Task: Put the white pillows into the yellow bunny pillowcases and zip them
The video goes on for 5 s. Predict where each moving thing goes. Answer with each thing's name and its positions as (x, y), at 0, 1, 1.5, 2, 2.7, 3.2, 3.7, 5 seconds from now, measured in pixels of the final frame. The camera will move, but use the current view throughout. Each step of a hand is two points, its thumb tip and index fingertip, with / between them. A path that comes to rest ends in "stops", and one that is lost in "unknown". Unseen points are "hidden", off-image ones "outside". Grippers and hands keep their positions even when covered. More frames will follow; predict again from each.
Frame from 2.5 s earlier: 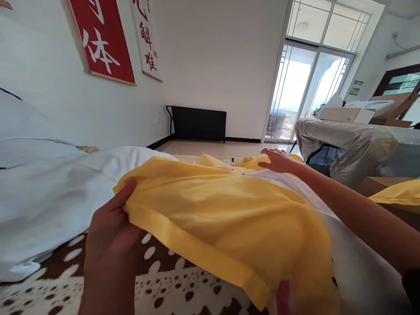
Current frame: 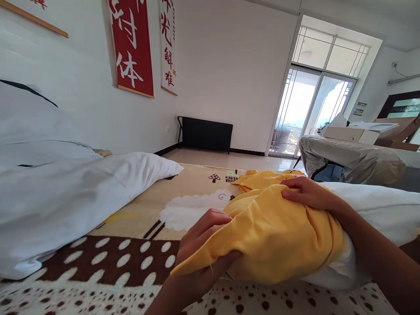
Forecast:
yellow bunny pillowcase: (276, 234) (278, 228) (285, 227) (257, 215) (244, 203) (237, 191) (245, 196) (258, 210)
white pillow: (364, 223) (376, 232) (378, 233) (364, 229) (357, 220) (335, 227) (331, 214) (342, 223)
left hand: (238, 248)/(239, 238) (234, 230)/(228, 211) (234, 231)/(236, 218) (207, 199)/(201, 189) (204, 199)/(201, 190) (170, 185)/(172, 184) (201, 193)/(199, 191) (194, 199)/(194, 199)
right hand: (282, 191)/(292, 199) (297, 173)/(301, 182) (351, 171)/(339, 176) (351, 231)/(350, 228) (323, 166)/(317, 165) (342, 165)/(332, 177) unknown

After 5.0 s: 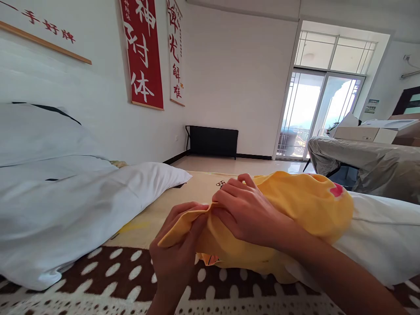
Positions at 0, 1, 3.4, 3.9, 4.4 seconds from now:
yellow bunny pillowcase: (269, 223) (265, 238) (253, 233) (253, 230) (255, 228)
white pillow: (367, 241) (379, 258) (387, 255) (386, 256) (381, 253)
left hand: (203, 212)/(203, 212) (201, 221)/(199, 218) (200, 210)/(180, 203) (262, 260)/(276, 240) (253, 255)/(264, 244)
right hand: (218, 206)/(220, 213) (212, 220)/(221, 214) (255, 180)/(252, 186) (252, 185)/(256, 196) (255, 182)/(254, 191)

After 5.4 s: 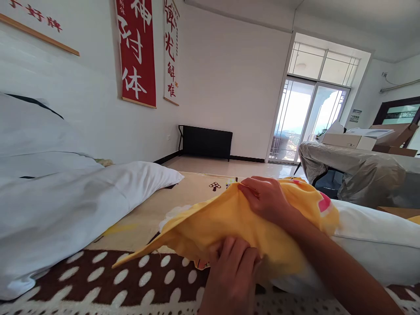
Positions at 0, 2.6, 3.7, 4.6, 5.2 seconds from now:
yellow bunny pillowcase: (246, 227) (279, 234) (229, 242) (202, 241) (200, 235)
white pillow: (361, 245) (379, 255) (352, 246) (348, 246) (337, 242)
left hand: (251, 257)/(255, 270) (214, 270)/(224, 253) (177, 225)/(159, 233) (274, 264)/(269, 236) (269, 248)/(275, 233)
right hand: (242, 186)/(243, 196) (248, 248)/(245, 247) (266, 197)/(263, 200) (265, 200)/(257, 192) (275, 188)/(273, 192)

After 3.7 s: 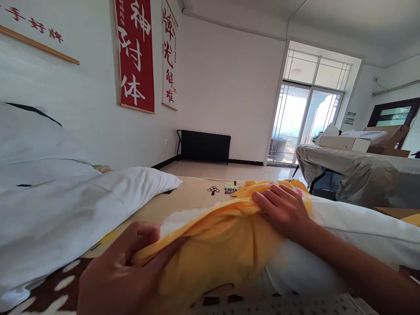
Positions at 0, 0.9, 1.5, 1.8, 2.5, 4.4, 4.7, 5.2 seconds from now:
yellow bunny pillowcase: (226, 245) (200, 245) (199, 239) (204, 229) (216, 204) (221, 211) (224, 215) (221, 227)
white pillow: (341, 245) (339, 246) (331, 243) (345, 236) (332, 218) (330, 219) (332, 225) (351, 233)
left hand: (176, 230)/(159, 237) (270, 266)/(266, 239) (266, 251)/(272, 235) (285, 217)/(287, 203) (271, 202)/(273, 198) (289, 215)/(291, 215) (288, 225)/(292, 220) (296, 249)/(300, 235)
right hand: (262, 200)/(259, 203) (261, 203)/(253, 195) (272, 191)/(270, 195) (285, 169)/(287, 177) (282, 213)/(274, 198) (277, 211)/(272, 209) (309, 198)/(297, 197) (274, 181)/(273, 191)

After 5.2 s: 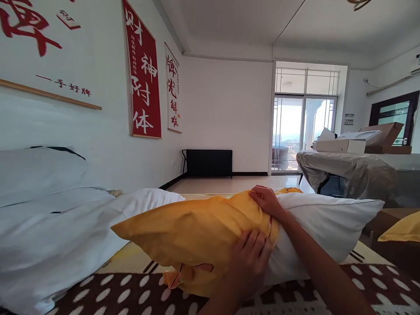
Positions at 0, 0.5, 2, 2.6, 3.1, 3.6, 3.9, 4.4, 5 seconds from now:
yellow bunny pillowcase: (203, 234) (219, 212) (230, 146) (217, 207) (212, 217) (233, 201) (229, 206) (231, 208) (228, 210)
white pillow: (312, 232) (307, 236) (309, 254) (274, 278) (256, 266) (236, 252) (234, 247) (245, 232) (245, 232)
left hand: (265, 250)/(270, 237) (244, 223)/(242, 203) (236, 241)/(236, 227) (267, 291)/(272, 270) (219, 250)/(226, 255) (211, 231)/(213, 229) (208, 242)/(209, 236) (222, 241)/(231, 233) (214, 241)/(215, 246)
right hand: (250, 192)/(252, 200) (258, 199)/(256, 199) (302, 155)/(309, 160) (248, 229)/(244, 215) (280, 221)/(279, 221) (267, 228)/(272, 228) (250, 220)/(243, 205) (234, 237)/(231, 246) (276, 211)/(270, 212)

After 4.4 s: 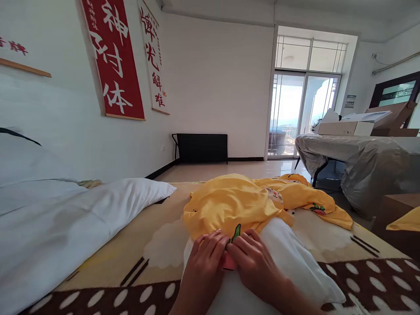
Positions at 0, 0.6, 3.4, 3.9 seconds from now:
yellow bunny pillowcase: (230, 208) (225, 210) (234, 233) (236, 235)
left hand: (219, 254)/(231, 241) (207, 254)/(209, 262) (188, 232)/(193, 228) (170, 258)/(165, 268)
right hand: (236, 251)/(232, 263) (287, 208)/(279, 209) (282, 215)/(284, 220) (295, 236)/(300, 242)

